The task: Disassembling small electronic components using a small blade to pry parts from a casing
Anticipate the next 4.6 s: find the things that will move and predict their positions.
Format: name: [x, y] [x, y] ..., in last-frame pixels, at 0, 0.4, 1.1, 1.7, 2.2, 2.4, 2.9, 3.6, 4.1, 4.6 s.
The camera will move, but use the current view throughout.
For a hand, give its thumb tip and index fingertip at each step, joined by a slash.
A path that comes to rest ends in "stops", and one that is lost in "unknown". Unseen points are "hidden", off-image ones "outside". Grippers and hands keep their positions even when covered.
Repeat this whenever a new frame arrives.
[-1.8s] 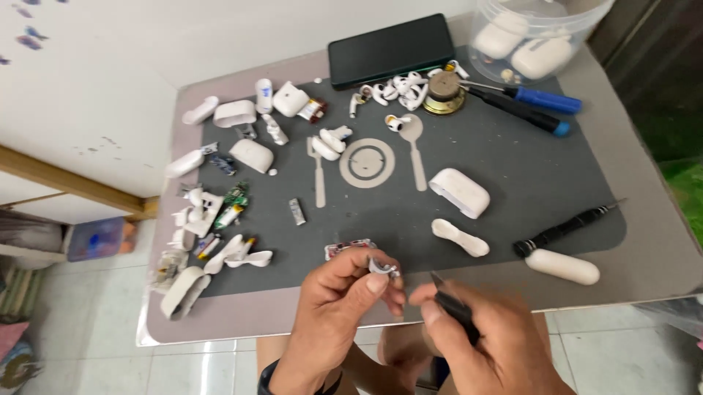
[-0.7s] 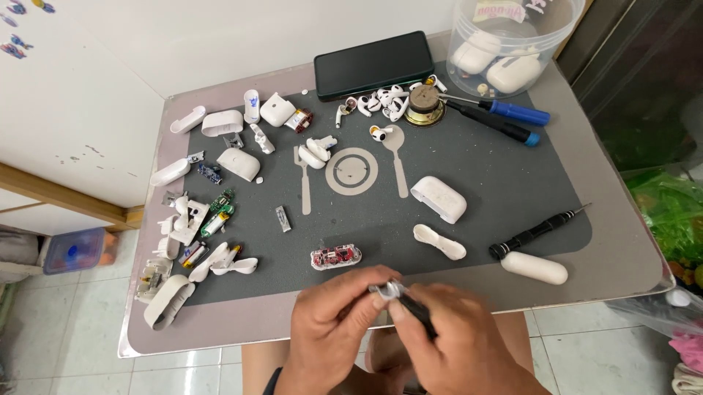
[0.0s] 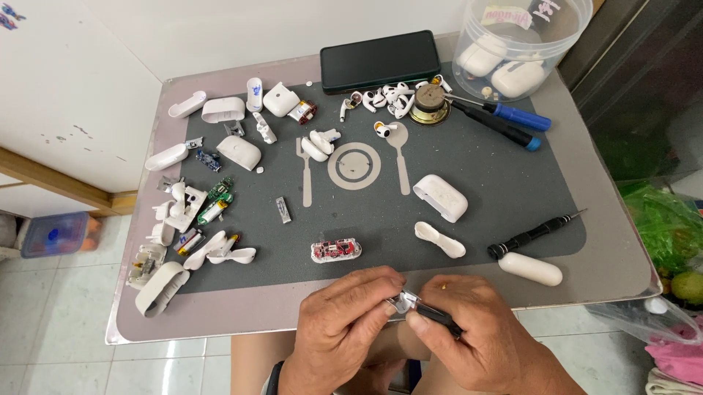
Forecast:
black-handled pry blade: [434, 315] [432, 315] [434, 317] [433, 322] [424, 317] [425, 316] [481, 307] [458, 316] [450, 317] [450, 316]
right hand: [413, 320]/[437, 337] [412, 321]/[440, 338] [415, 323]/[434, 337] [416, 329]/[419, 338] [409, 308]/[413, 309] [410, 306]/[416, 309] [472, 325]/[440, 298] [441, 319]/[434, 308] [432, 319]/[430, 317] [434, 320]/[430, 317]

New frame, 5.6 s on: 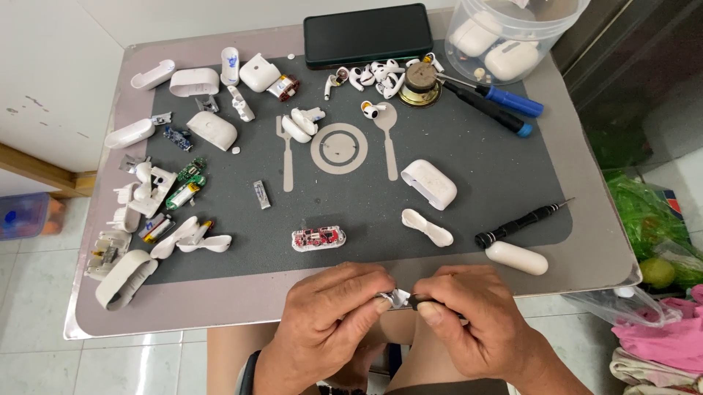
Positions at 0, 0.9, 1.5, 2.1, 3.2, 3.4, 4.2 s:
black-handled pry blade: [435, 304] [439, 306] [436, 301] [442, 318] [470, 291] [465, 296] [435, 312]
right hand: [421, 306]/[416, 303] [424, 308]/[419, 304] [422, 304]/[418, 306] [444, 310]/[434, 328] [478, 306]/[446, 291] [458, 316]/[437, 270] [430, 316]/[430, 285]

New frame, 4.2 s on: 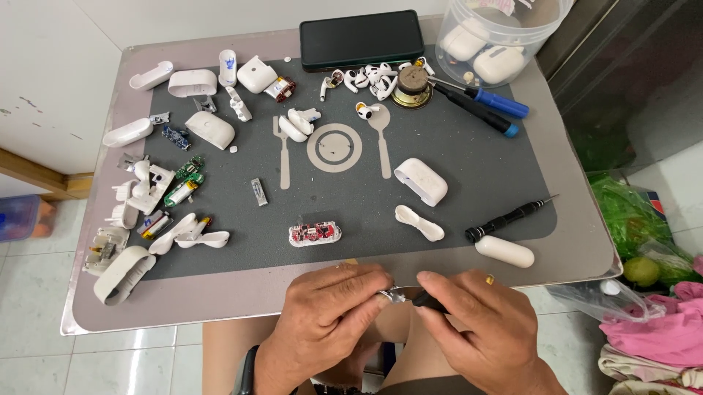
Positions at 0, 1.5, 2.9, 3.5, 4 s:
black-handled pry blade: [428, 300] [435, 302] [438, 304] [438, 301] [464, 303]
right hand: [424, 304]/[423, 274] [419, 307]/[430, 276] [418, 313]/[421, 273] [425, 301]/[432, 272] [435, 314]/[447, 269]

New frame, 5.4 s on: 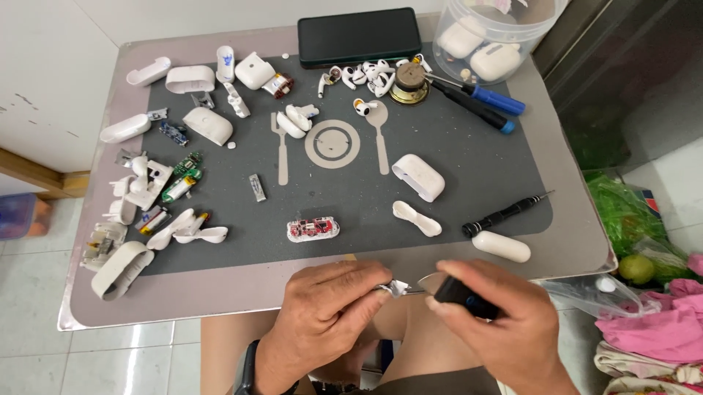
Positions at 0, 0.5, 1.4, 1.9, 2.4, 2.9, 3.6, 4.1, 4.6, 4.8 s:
black-handled pry blade: [464, 296] [426, 291] [449, 319] [439, 292] [492, 305] [471, 294] [495, 146] [490, 153] stops
small silver metal hinge: [395, 289] [395, 284] [392, 280] [393, 283] [398, 281] [403, 282] [383, 255] [378, 256] [347, 244] [325, 249]
white earbud case lid: [501, 246] [501, 246] [501, 246] [501, 246] [501, 246] [501, 246] [501, 246] [474, 256] [459, 251] [380, 231]
left hand: [384, 295]/[388, 278] [385, 293]/[388, 275] [380, 291]/[384, 270] [383, 293]/[386, 273] [386, 290]/[388, 268] [395, 288]/[393, 276] [379, 272]/[372, 247] [372, 276]/[365, 261] [334, 263]/[348, 253] [306, 252]/[324, 246]
right hand: [436, 309]/[442, 265] [430, 294]/[430, 272] [432, 337]/[425, 288] [428, 300]/[432, 267] [441, 302]/[440, 288] [423, 297]/[420, 292] [482, 172]/[498, 121] [468, 285]/[478, 242] [473, 269]/[468, 218] [402, 237]/[378, 199]

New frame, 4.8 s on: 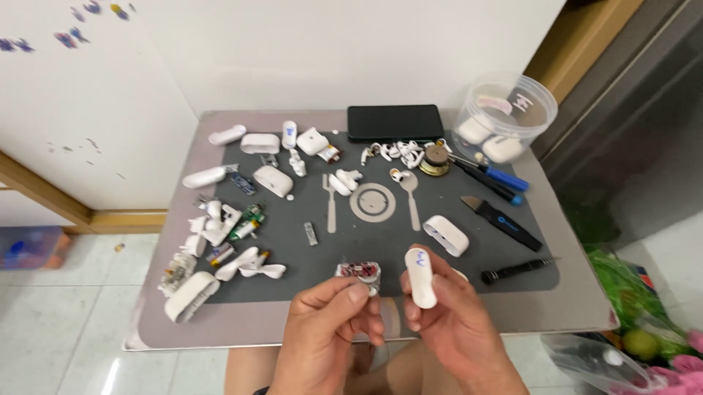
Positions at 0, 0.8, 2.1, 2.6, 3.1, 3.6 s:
small silver metal hinge: [371, 290] [393, 269] [378, 279] [373, 301] [377, 304] [379, 305]
white earbud case lid: [420, 276] [400, 268] [378, 282] [374, 299] [381, 302] [389, 303]
left hand: [356, 291]/[370, 287] [378, 291]/[388, 277] [351, 300]/[371, 285] [358, 311]/[372, 290] [361, 316]/[372, 297] [369, 315]/[375, 300]
right hand: [436, 283]/[414, 251] [418, 274]/[396, 254] [385, 298]/[359, 272] [381, 312]/[355, 292] [386, 319]/[360, 290] [404, 311]/[370, 282]

